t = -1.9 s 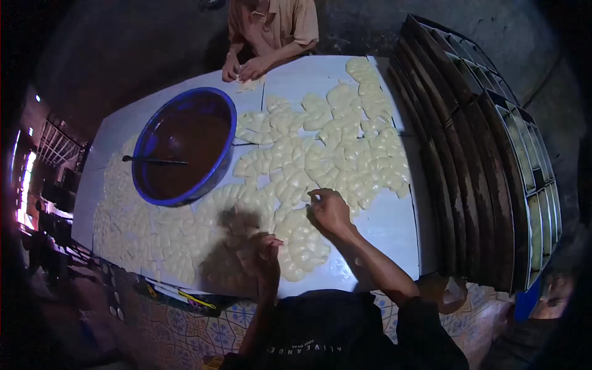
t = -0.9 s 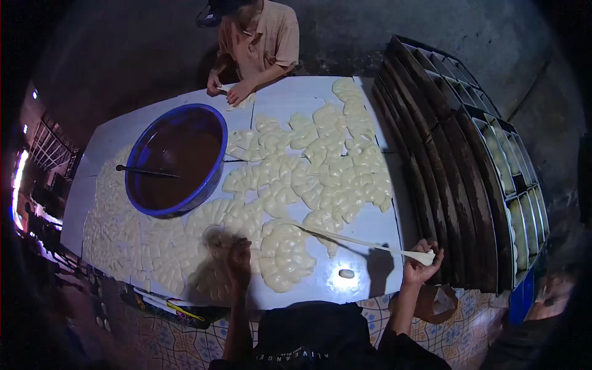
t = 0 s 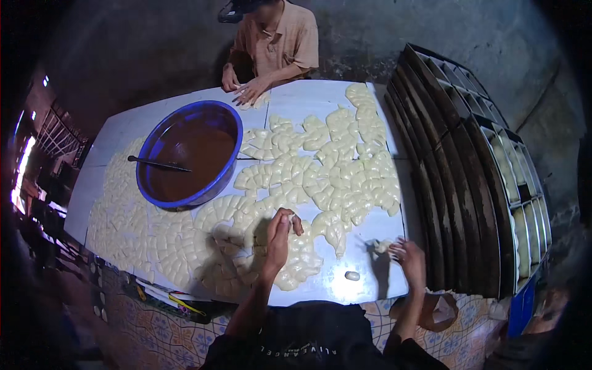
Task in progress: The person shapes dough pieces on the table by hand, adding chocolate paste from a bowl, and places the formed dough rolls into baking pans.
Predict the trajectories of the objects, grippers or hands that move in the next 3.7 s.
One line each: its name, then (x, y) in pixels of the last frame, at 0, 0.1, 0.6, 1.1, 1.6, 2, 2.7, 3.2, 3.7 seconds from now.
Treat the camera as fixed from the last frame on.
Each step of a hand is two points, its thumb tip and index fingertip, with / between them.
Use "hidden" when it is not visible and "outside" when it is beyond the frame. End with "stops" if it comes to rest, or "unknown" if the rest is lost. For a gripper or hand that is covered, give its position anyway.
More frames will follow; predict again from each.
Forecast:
small dough lump: (291, 218) (284, 221) (328, 266) (368, 269) (394, 270) hidden hidden (398, 243) (398, 243)
small dough scrap: hidden hidden hidden hidden hidden (279, 234) (353, 231) (380, 233) (398, 234)
left hand: (288, 213)/(296, 219) (278, 213)/(288, 219) (325, 272)/(319, 252) (315, 233)/(330, 233) (288, 234)/(283, 220) (251, 247)/(251, 237) (273, 243)/(272, 230) (303, 255)/(292, 236) (293, 248)/(288, 233)
right hand: (395, 251)/(397, 242) (375, 250)/(381, 241) (348, 250)/(330, 252) (342, 280)/(344, 251) (408, 251)/(402, 243) (290, 238)/(285, 228) (367, 195)/(365, 195) (337, 220)/(335, 218) (308, 204)/(305, 199)

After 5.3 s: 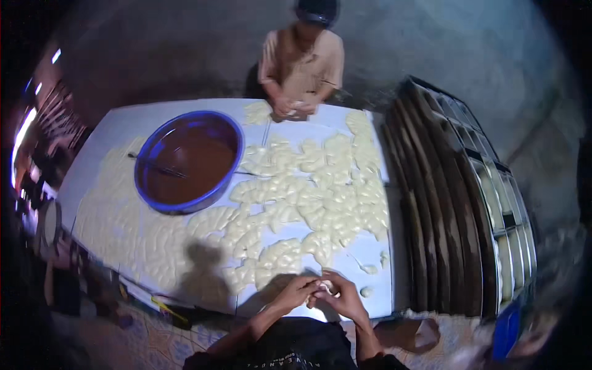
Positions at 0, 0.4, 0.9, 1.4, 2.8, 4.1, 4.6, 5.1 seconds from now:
round dough piece: (324, 287) (399, 298) (369, 290) stops
pale dough piece: hidden hidden (306, 278) (285, 263) (279, 247) (311, 292) (333, 289) (343, 274)
left hand: (320, 283)/(325, 286) (256, 254)/(256, 266) (294, 249)/(307, 241) (288, 260)/(287, 258) (257, 227)/(273, 233) (315, 307)/(327, 289) (322, 308)/(330, 301) (321, 282)/(323, 265)
right hand: (324, 285)/(327, 275) (423, 291)/(399, 287) (304, 281)/(304, 269) (290, 256)/(288, 248) (290, 250)/(286, 247) (322, 303)/(313, 290) (336, 286)/(334, 276) (348, 274)/(346, 272)

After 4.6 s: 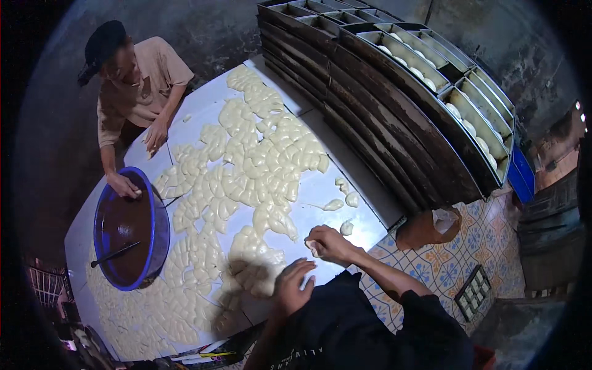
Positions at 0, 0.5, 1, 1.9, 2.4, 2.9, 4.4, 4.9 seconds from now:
round dough piece: (347, 228) (347, 228) (347, 228) (268, 254) (161, 208) hidden (330, 249) (331, 250)
pale dough piece: (314, 248) (311, 229) (312, 251) hidden hidden hidden (313, 251) (313, 251)
left hand: (312, 275)/(314, 264) (293, 252)/(283, 236) (275, 270)/(273, 263) (268, 258)/(265, 254) (145, 200)/(159, 200) (152, 242)/(178, 233) (276, 262)/(272, 251) (269, 266)/(268, 258)
right hand: (316, 243)/(307, 235) (315, 227)/(313, 226) (320, 268)/(305, 249) (265, 246)/(255, 237) (267, 245)/(250, 215) (252, 237)/(244, 224) (336, 251)/(328, 241) (329, 215)/(330, 203)

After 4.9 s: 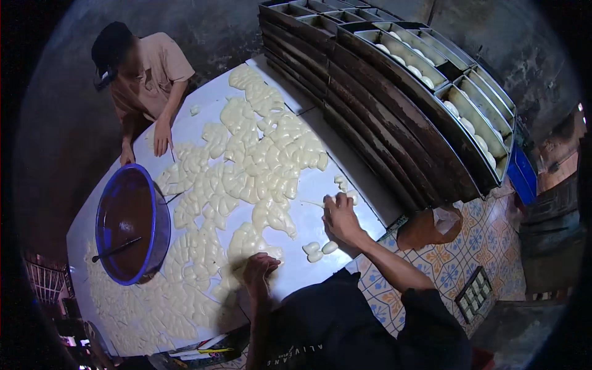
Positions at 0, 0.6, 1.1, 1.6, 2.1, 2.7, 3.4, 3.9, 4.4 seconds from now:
small oval dough roll: (314, 256) (314, 256) (314, 256) (314, 256) (314, 256) (314, 256) (314, 256) (318, 253) (344, 260)
dough piece with thin tail: (333, 202) (271, 231) (259, 258) (129, 233) (229, 236) (264, 246) (320, 237) (324, 241) (348, 249)
round dough piece: (329, 247) (329, 247) (329, 247) (329, 247) (329, 247) (329, 247) hidden hidden (354, 262)
pale dough piece: (311, 248) (311, 248) (311, 248) (311, 248) (311, 248) (311, 248) (311, 248) (312, 246) (338, 249)
left hand: (268, 262)/(267, 254) (266, 260)/(262, 246) (267, 261)/(263, 251) (124, 227)/(130, 232) (190, 232)/(219, 227) (262, 249)/(264, 250) (295, 256)/(283, 235) (307, 255)/(300, 231) (300, 254)/(303, 245)
right hand: (329, 213)/(330, 201) (283, 240)/(276, 219) (252, 267)/(245, 256) (257, 264)/(245, 218) (248, 236)/(238, 237) (268, 242)/(261, 235) (324, 242)/(312, 229) (325, 266)/(309, 241) (362, 230)/(333, 236)

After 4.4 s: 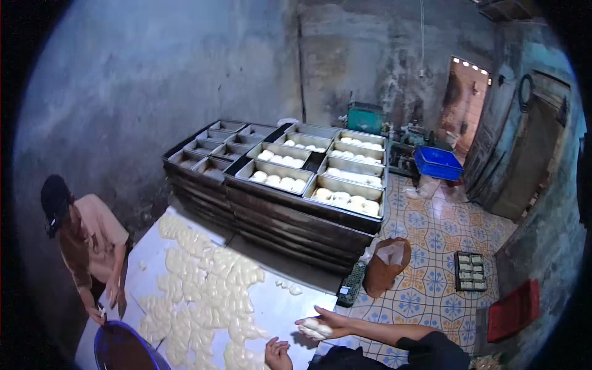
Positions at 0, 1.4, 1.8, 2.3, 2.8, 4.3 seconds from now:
small oval dough roll: (314, 333) (318, 132) hidden hidden hidden hidden
dough piece with thin tail: (312, 324) (322, 128) hidden hidden hidden hidden
round dough piece: (324, 330) (327, 133) hidden hidden hidden hidden
pale dough piece: (305, 328) (316, 130) hidden hidden hidden hidden
small dough lump: (295, 290) (284, 291) (284, 293) (274, 307) (257, 332) (190, 366)
left hand: (282, 347)/(280, 340) (294, 293)/(278, 292) (296, 302)/(285, 298) (273, 304)/(266, 300) (257, 334)/(231, 328) outside/(181, 361)
right hand: (313, 306)/(295, 322) (333, 119)/(324, 113) (319, 135)/(306, 131) (316, 133)/(302, 127) (266, 332)/(256, 328) (211, 360)/(205, 358)

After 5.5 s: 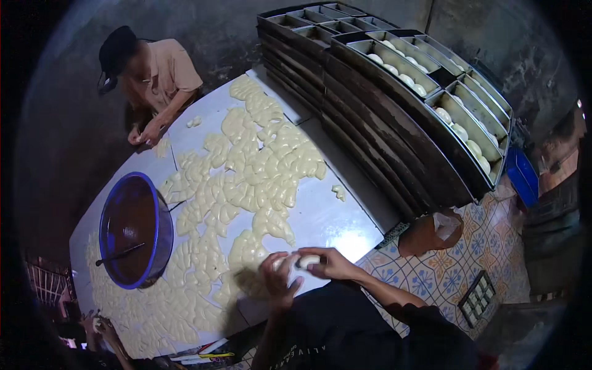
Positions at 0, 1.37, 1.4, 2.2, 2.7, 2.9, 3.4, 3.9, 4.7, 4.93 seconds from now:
small dough lump: (308, 262) (318, 244) stops
small dough scrap: (339, 192) (264, 242) (259, 236) (247, 247) (272, 258) (284, 262) (322, 231) (316, 233) (304, 236) (299, 237)
elongated dough piece: hidden hidden hidden hidden hidden hidden hidden (225, 214) (239, 232) (319, 216)
left hand: (301, 270)/(291, 254) (212, 268)/(252, 234) (196, 271)/(248, 225) (201, 242)/(224, 236) (269, 257)/(270, 253) (277, 256)/(263, 250) (255, 269)/(250, 257) (219, 287)/(217, 283) (220, 241)/(210, 224) (221, 237)/(211, 224)
right hand: (308, 264)/(301, 251) (259, 264)/(248, 234) (263, 261)/(250, 228) (246, 243)/(241, 244) (270, 251)/(267, 246) (282, 254)/(282, 254) (321, 233)/(314, 229) (305, 225)/(293, 216) (245, 227)/(246, 227) (338, 184)/(314, 205)

